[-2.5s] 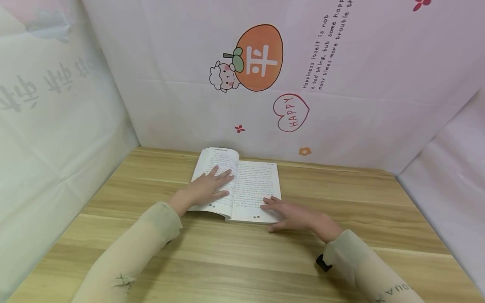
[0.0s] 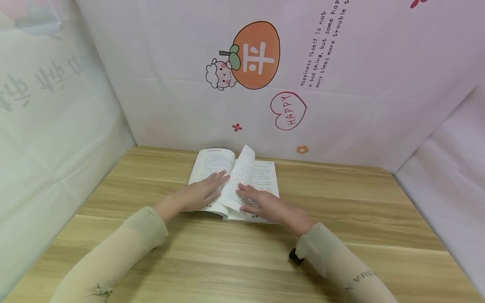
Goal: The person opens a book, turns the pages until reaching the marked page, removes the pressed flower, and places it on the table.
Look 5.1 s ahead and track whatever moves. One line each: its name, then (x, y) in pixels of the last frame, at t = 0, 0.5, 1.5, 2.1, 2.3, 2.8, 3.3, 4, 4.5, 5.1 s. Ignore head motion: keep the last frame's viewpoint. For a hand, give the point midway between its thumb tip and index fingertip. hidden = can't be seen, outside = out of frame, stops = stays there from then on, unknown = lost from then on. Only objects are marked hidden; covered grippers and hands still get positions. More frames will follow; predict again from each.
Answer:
left hand: (230, 184) (234, 186) (229, 190) (229, 194) (228, 195) (227, 197) (225, 197) (223, 199) (224, 197) (225, 191)
right hand: (243, 201) (232, 207) (265, 215) (274, 217) (276, 216) (279, 214) (280, 204) (271, 200) (258, 203) (243, 205)

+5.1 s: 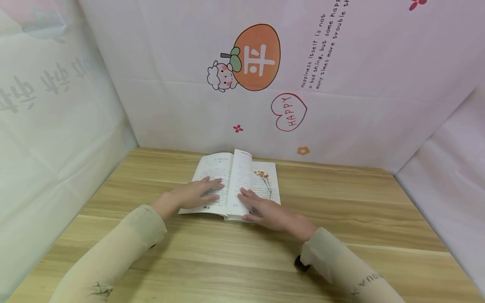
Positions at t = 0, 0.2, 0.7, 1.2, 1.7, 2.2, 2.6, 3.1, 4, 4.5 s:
left hand: (226, 192) (226, 185) (235, 187) (233, 187) (228, 182) (227, 187) stops
right hand: (245, 206) (241, 206) (232, 208) (233, 210) (237, 209) (242, 207) (251, 199) (270, 184) (275, 188) (275, 190)

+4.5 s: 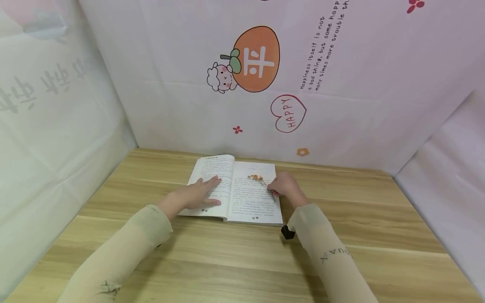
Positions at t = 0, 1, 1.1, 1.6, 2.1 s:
pressed orange flower: (260, 181) (260, 180) (262, 178) (282, 176) (299, 178)
right hand: (275, 191) (275, 186) (276, 185) (294, 180) (311, 181)

